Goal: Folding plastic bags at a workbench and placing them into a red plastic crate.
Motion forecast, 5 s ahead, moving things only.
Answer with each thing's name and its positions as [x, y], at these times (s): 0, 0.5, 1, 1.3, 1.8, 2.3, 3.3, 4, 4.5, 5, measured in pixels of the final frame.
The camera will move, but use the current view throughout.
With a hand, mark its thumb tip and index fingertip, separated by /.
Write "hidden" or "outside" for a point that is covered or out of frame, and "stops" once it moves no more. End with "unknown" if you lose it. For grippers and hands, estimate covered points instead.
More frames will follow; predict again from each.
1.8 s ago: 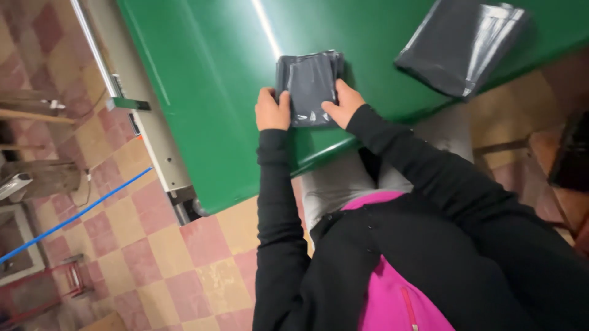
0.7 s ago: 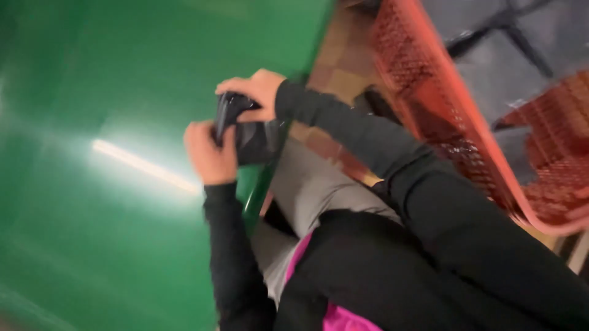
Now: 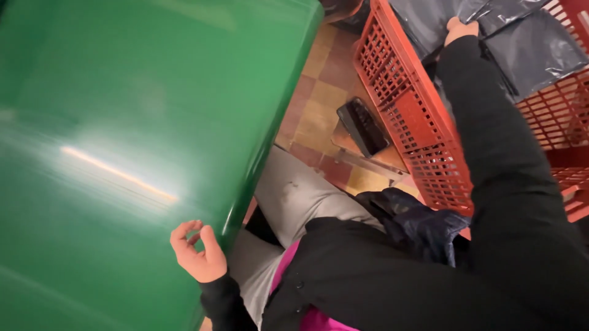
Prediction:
smooth dark gray plastic bag: hidden [54, 109] [179, 145] [166, 209] [181, 144] [189, 148] [193, 165] [208, 171] [236, 147] [225, 140]
left hand: [206, 227]/[194, 223] [246, 223]/[218, 217] [244, 210]/[227, 201] [229, 272]/[217, 265] [99, 191]/[105, 195] [118, 190]/[112, 199] [115, 233]/[146, 197] [213, 232]/[207, 233] [192, 174]/[195, 178] [204, 281]/[156, 278]
right hand: [459, 14]/[460, 19] [386, 19]/outside unknown

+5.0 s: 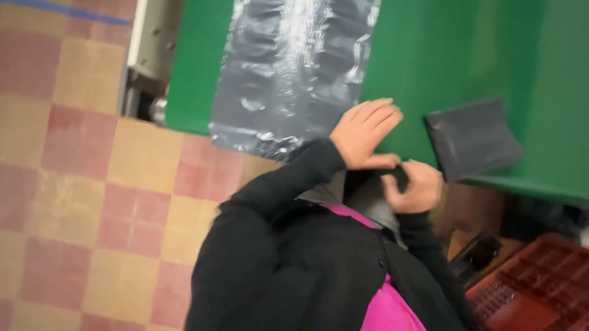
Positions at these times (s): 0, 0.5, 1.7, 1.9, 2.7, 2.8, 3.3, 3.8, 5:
smooth dark gray plastic bag: [473, 139] [473, 139] [473, 139] [473, 139] [473, 139] [473, 139] [473, 139] [473, 139] outside
wrinkled dark gray plastic bag: [294, 64] [307, 74] [322, 71] [318, 65] [313, 69] [316, 68] [346, 87] [435, 119] outside
left hand: [397, 162]/[400, 114] [233, 155]/[237, 134] outside outside [258, 95]/[254, 75] [261, 101]/[259, 96] [328, 47]/[330, 65] [435, 96]/[431, 84] [517, 181]/[541, 168]
right hand: [393, 173]/[408, 165] [332, 159]/[320, 148] [348, 14]/outside [345, 10]/outside [349, 93]/[342, 79] [325, 101]/[316, 77] [363, 104]/[358, 97] [471, 127]/[514, 122] outside

